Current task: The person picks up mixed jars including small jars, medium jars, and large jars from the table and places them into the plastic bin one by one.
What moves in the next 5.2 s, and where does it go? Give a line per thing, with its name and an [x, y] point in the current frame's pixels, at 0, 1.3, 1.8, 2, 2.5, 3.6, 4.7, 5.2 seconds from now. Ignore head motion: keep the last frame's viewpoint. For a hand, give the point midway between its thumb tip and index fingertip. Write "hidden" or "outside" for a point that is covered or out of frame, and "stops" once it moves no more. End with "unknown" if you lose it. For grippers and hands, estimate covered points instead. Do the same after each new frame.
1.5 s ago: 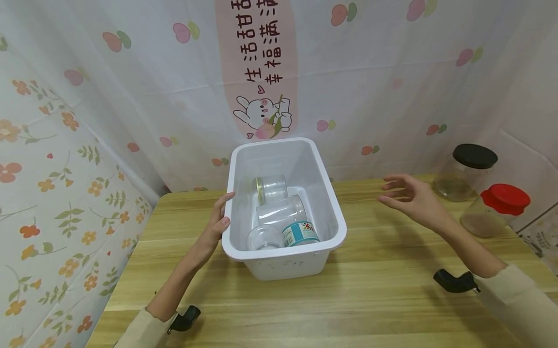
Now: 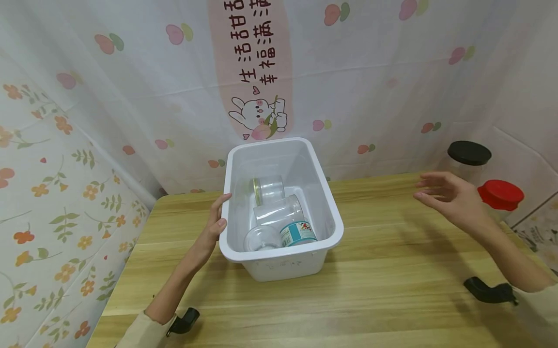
clear jar with red lid: [491, 206] [491, 206] [491, 206] [491, 206] [491, 206] [487, 205] [468, 197] [457, 197]
right hand: [425, 189] [497, 163] [509, 173] [511, 176] [512, 187] [510, 194] [489, 184] [473, 184]

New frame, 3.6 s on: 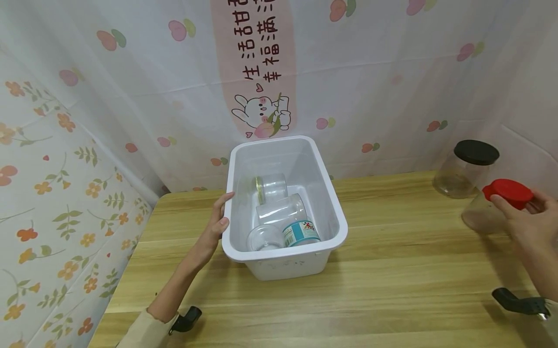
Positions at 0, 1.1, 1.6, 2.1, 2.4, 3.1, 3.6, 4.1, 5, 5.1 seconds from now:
clear jar with red lid: [494, 206] [476, 198] [464, 197] [450, 196] [441, 194] [419, 191] [406, 191] [401, 188] [383, 183] [381, 183]
right hand: [518, 195] [497, 185] [481, 184] [467, 182] [458, 181] [435, 176] [422, 176] [416, 172] [396, 168] [394, 167]

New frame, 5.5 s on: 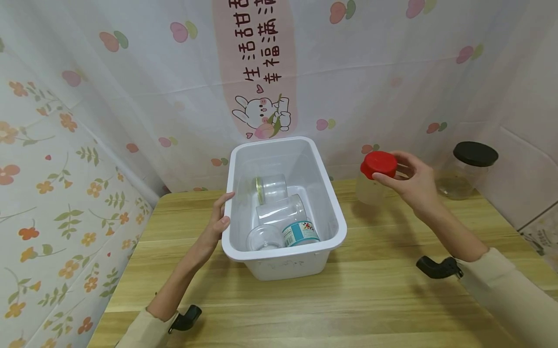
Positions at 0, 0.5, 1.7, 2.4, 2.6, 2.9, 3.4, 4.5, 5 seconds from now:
clear jar with red lid: [375, 179] [366, 174] [356, 161] [352, 152] [351, 150] [347, 147] [340, 145] [315, 147] [299, 154]
right hand: [386, 164] [377, 159] [367, 144] [363, 135] [362, 132] [359, 130] [350, 126] [310, 145] [294, 153]

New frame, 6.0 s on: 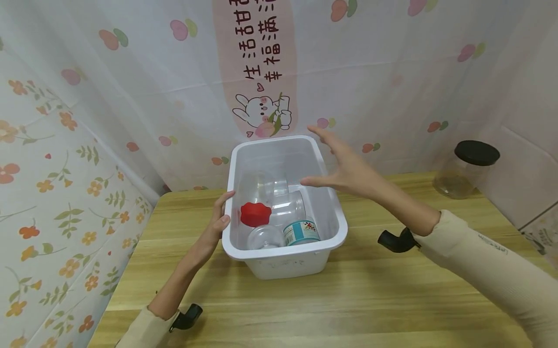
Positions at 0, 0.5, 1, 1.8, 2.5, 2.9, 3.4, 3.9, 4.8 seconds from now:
right hand: [308, 155] [337, 153] [352, 164] [368, 175] [395, 174] [410, 173] [426, 172] [442, 171] [484, 162]

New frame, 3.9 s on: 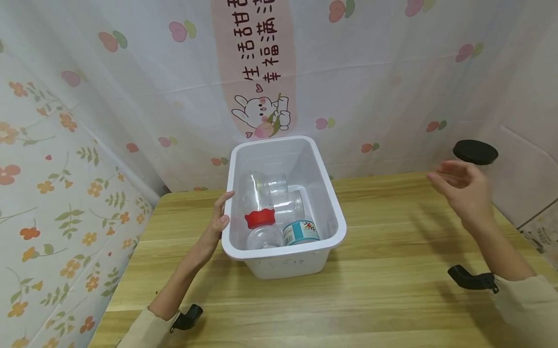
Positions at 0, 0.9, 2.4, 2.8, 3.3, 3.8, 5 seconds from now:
right hand: [440, 171] [482, 161] [483, 152] stops

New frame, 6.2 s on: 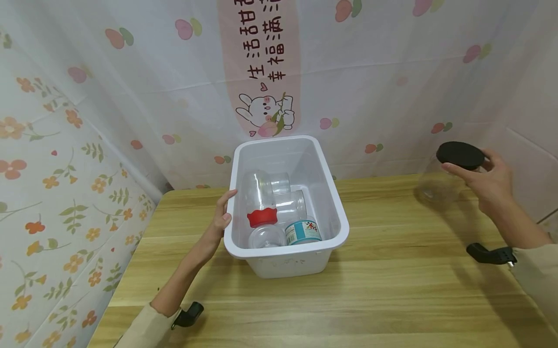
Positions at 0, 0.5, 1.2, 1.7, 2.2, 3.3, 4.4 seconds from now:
clear jar with black lid: [449, 175] [444, 178] [438, 178] [430, 178] [422, 180] [409, 177] [401, 168]
right hand: [464, 157] [459, 159] [452, 160] [445, 161] [437, 162] [425, 159] [417, 150]

